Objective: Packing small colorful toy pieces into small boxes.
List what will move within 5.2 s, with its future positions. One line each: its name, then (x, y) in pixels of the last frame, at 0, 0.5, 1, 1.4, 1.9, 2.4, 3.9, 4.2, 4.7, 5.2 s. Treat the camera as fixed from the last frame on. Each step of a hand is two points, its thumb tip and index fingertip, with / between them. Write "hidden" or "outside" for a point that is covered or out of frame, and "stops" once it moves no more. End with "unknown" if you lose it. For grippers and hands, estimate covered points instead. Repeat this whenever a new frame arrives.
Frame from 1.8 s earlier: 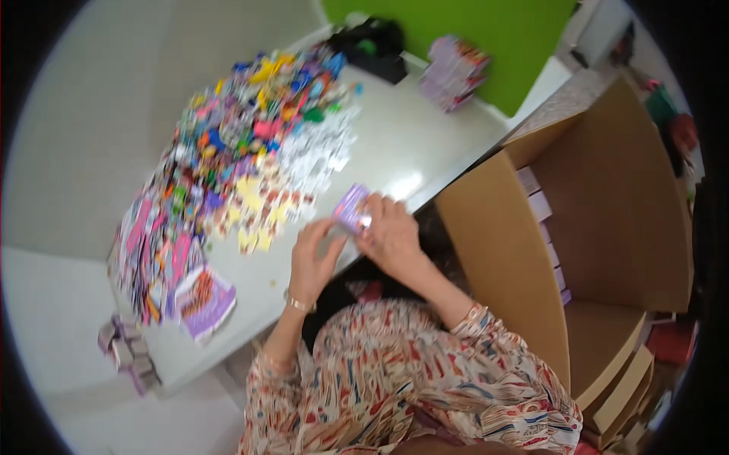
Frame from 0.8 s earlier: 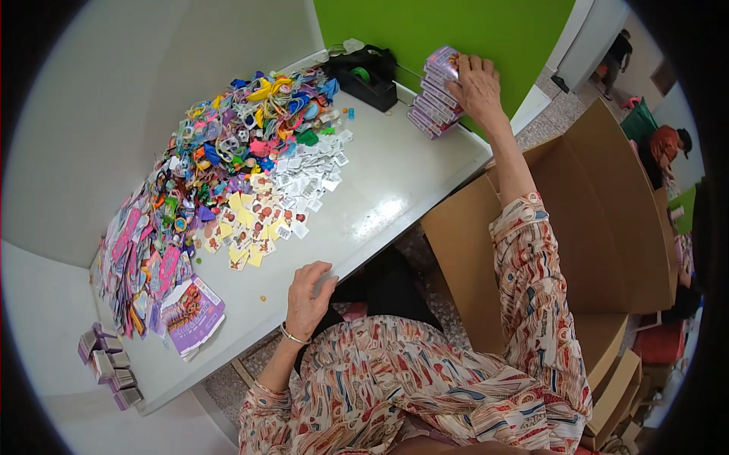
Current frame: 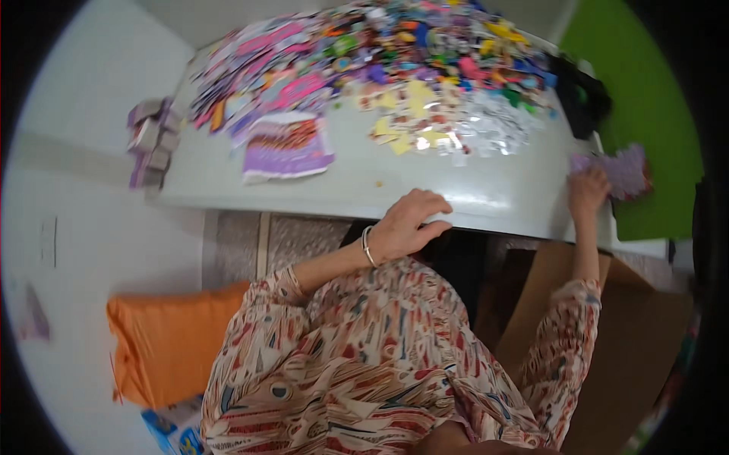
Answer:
purple printed toy box: hidden (297, 147) (432, 185) (451, 175) (454, 184) (454, 204) (458, 219) (455, 223) (458, 227) (464, 190)
left hand: (439, 226)/(441, 208) (316, 184)/(316, 123) (424, 229)/(446, 162) (432, 165)/(428, 168) (433, 176)/(430, 147) (443, 195)/(454, 152) (446, 184)/(448, 181) (440, 194)/(441, 188) (434, 209)/(448, 192) (439, 179)/(448, 176)
right hand: (578, 176)/(588, 173) (451, 190)/(465, 163) (439, 187)/(430, 174) (432, 200)/(483, 170) (435, 203)/(462, 190) (442, 227)/(445, 202) (445, 236)/(449, 206) (441, 242)/(446, 210) (442, 242)/(449, 214) (476, 235)/(498, 171)

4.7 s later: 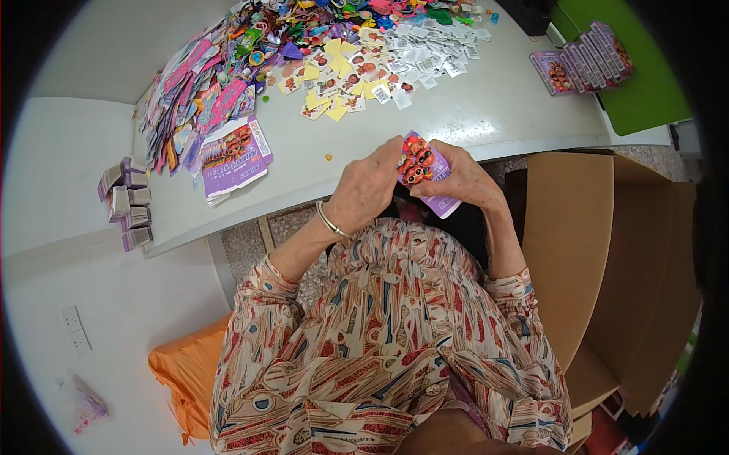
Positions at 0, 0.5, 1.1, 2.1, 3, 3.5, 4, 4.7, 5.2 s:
purple printed toy box: (426, 173) (420, 131) (445, 119) (428, 115) (399, 122) (422, 112) (420, 111) (458, 109) (465, 110)
pastel illustrated card: hidden hidden hidden (205, 78) (378, 103) hidden hidden hidden hidden
left hand: (392, 164)/(401, 140) (388, 130)/(399, 124) (297, 105)/(294, 101) (209, 82)/(206, 85) (357, 112)/(361, 104) (331, 49)/(334, 34) (334, 25)/(335, 24) (424, 59)/(418, 52) (418, 60)/(411, 53)
right hand: (414, 195)/(415, 162) (441, 178)/(451, 99) (440, 145)/(464, 100) (435, 146)/(453, 103) (406, 151)/(425, 117) (427, 144)/(450, 108) (426, 145)/(448, 107) (455, 141)/(482, 113) (462, 141)/(489, 118)

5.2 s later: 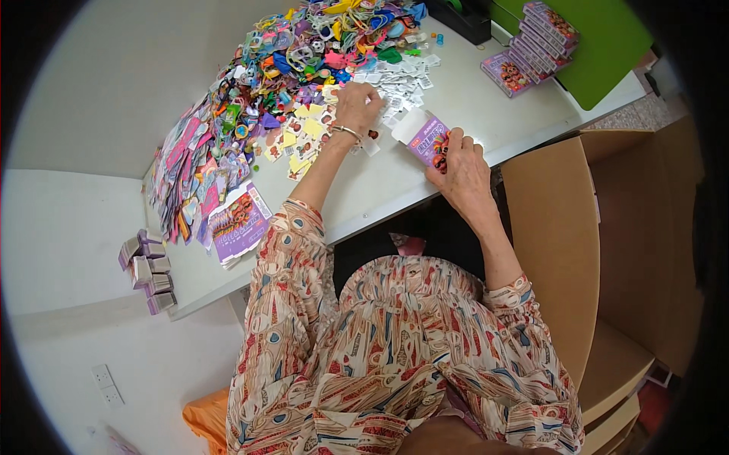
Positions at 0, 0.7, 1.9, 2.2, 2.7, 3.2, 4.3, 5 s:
purple printed toy box: (429, 140) (428, 141) (389, 157) (386, 156) (383, 159) (384, 159) stops
purple plastic toy piece: (269, 121) (269, 121) (269, 121) (272, 115) (267, 94) (264, 135) (365, 142) (375, 133)
left hand: (381, 103)/(374, 98) (382, 130)/(385, 125) (357, 127)/(362, 124) (279, 115)/(268, 114) (256, 88)/(252, 93) (257, 124)/(258, 121) (370, 146)/(366, 134) (367, 147)/(368, 140)
right hand: (434, 170)/(453, 141) (433, 171)/(450, 141) (402, 182)/(417, 150) (398, 181)/(412, 142) (399, 182)/(411, 142) (400, 181)/(411, 143) (396, 187)/(411, 154) (394, 184)/(412, 150)

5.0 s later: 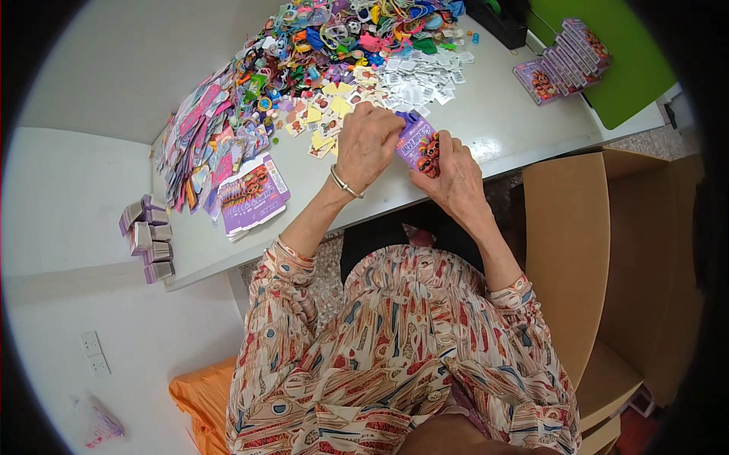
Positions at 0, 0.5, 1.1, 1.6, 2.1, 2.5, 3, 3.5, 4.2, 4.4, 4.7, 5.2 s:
purple printed toy box: (419, 146) (424, 147) (429, 148) (433, 150) (425, 155) (433, 157) (441, 153) (502, 139) stops
purple printed toy box: (252, 196) (252, 196) (252, 196) (252, 196) (252, 196) (252, 196) (252, 196) (259, 190) (381, 155) (389, 155) (408, 146) (406, 162)
left hand: (395, 131)/(397, 126) (416, 151)/(414, 152) (419, 149)/(418, 132) (424, 152)/(418, 130) (417, 145)/(420, 138) (418, 159)/(423, 142) (414, 161)/(404, 131) (291, 205)/(272, 160) (365, 138)/(366, 127) (370, 137)/(366, 121) (379, 152)/(358, 118) (386, 164)/(373, 129)
right hand: (418, 172)/(439, 141) (418, 174)/(441, 133) (416, 160)/(438, 116) (421, 167)/(440, 120) (424, 176)/(437, 123) (425, 174)/(440, 121) (439, 157)/(450, 118) (413, 162)/(422, 118) (357, 189)/(395, 133) (373, 182)/(409, 129) (394, 172)/(432, 126) (394, 183)/(404, 157)

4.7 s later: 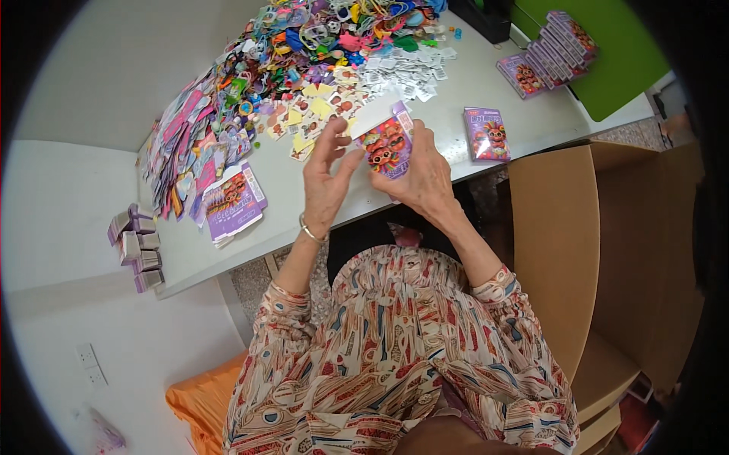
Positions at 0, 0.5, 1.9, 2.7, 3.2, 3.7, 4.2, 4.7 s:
purple printed toy box: (487, 135) (487, 135) (487, 135) (487, 135) (487, 135) (455, 137) (440, 148) (438, 154)
purple printed toy box: (387, 146) (386, 163) (393, 191) (398, 193) (388, 185) (327, 174) stops
left hand: (361, 152)/(339, 119) (367, 165)/(353, 129) (369, 171)/(374, 158) (371, 180)/(377, 162) (354, 170)/(359, 155) (400, 133)/(402, 123) (404, 139)/(406, 129) (408, 153)/(411, 145)
right hand: (376, 173)/(414, 124) (376, 183)/(386, 157) (387, 206)/(389, 176) (386, 203)/(387, 176) (407, 177)/(430, 147) (445, 153)/(475, 121) (428, 174)/(454, 129) (427, 177)/(448, 131)

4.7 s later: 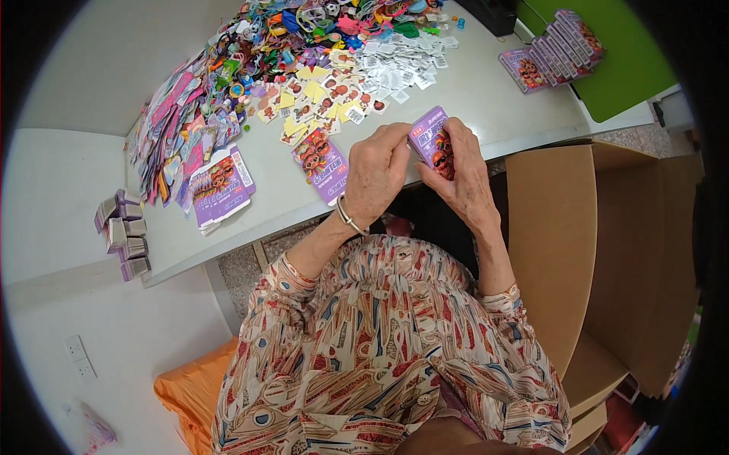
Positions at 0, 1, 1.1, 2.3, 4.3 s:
purple printed toy box: (435, 143) (478, 112) stops
purple printed toy box: (322, 164) (326, 169) (327, 167) (397, 136) hidden
left hand: (404, 142)/(407, 133) (354, 207)/(329, 138) (355, 204)/(329, 135) (282, 109)/(267, 106) (213, 127)/(209, 136)
right hand: (423, 167)/(447, 121) (372, 170)/(392, 125) (368, 174)/(387, 129) (402, 161)/(422, 118) unknown

